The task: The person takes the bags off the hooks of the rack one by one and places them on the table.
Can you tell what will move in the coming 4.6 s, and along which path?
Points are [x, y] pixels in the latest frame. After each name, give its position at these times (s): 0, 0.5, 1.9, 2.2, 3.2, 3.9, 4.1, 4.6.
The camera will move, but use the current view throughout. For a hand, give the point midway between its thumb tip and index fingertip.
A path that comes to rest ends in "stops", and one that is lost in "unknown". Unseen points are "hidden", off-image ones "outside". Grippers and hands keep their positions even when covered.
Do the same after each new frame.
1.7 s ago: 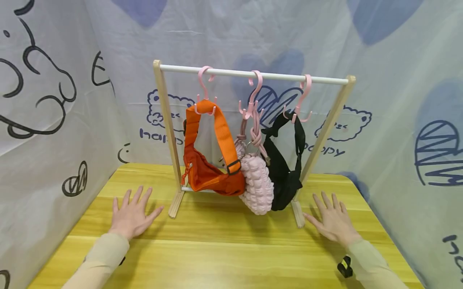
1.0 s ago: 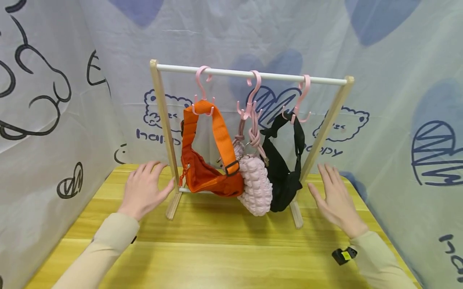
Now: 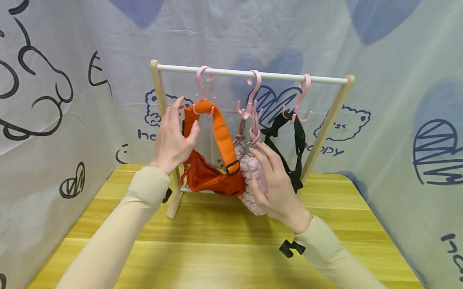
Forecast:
orange waist bag: [210, 177] [207, 178] [208, 183] [209, 184] [212, 188] [217, 189] [217, 190] [219, 193]
left hand: [192, 111] [193, 97] [196, 108] [198, 114] [205, 113] stops
right hand: [248, 162] [224, 154] [226, 145] [224, 141] [219, 123] [210, 76] [204, 68] [201, 77]

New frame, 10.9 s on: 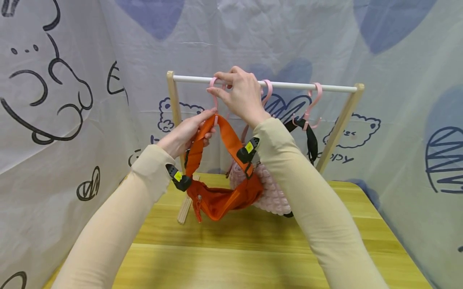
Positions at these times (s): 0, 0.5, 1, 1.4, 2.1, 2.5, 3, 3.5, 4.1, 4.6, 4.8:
orange waist bag: [223, 198] [219, 199] [215, 196] [212, 193] stops
right hand: [211, 86] [210, 86] [209, 86] [209, 86] [210, 86] [216, 85] [228, 110] [226, 120] [221, 121] stops

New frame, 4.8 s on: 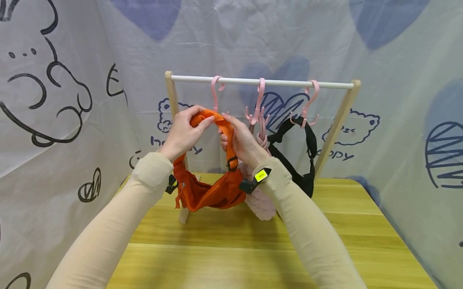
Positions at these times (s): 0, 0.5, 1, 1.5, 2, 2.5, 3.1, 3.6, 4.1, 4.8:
orange waist bag: [210, 192] [211, 189] [213, 186] [214, 188] [214, 197] [211, 201] [209, 205] [208, 207] stops
left hand: [213, 118] [212, 116] [211, 113] [209, 117] [211, 126] [208, 131] [204, 137] [205, 140] [202, 141] [194, 141]
right hand: [219, 119] [219, 115] [219, 117] [219, 123] [220, 133] [219, 149] [218, 167] [216, 184] [217, 196] [220, 191]

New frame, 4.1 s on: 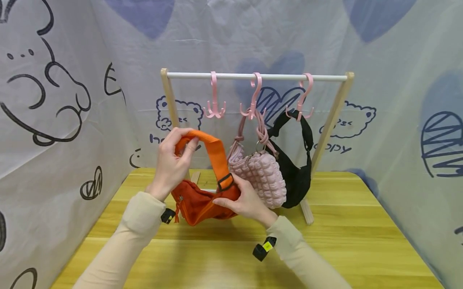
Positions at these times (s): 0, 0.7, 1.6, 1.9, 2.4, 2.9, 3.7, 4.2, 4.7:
orange waist bag: [205, 201] [204, 200] [207, 207] [208, 208] [211, 211] stops
left hand: [199, 137] [192, 137] [182, 145] [183, 152] [182, 162] [181, 168] [186, 180] [180, 193] [186, 197]
right hand: [216, 191] [219, 186] [226, 176] [227, 175] [229, 173] [227, 172] [224, 170] [221, 170] [222, 167]

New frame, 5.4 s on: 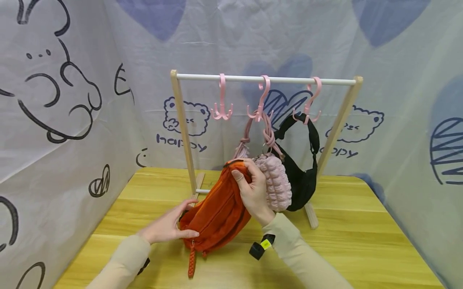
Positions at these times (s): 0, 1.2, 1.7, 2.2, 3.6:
orange waist bag: [217, 214] [210, 206] [208, 194] [206, 193] [202, 210]
left hand: [199, 212] [187, 202] [182, 196] [177, 192] [176, 196]
right hand: [229, 166] [234, 173] [230, 184] [231, 187] [232, 176]

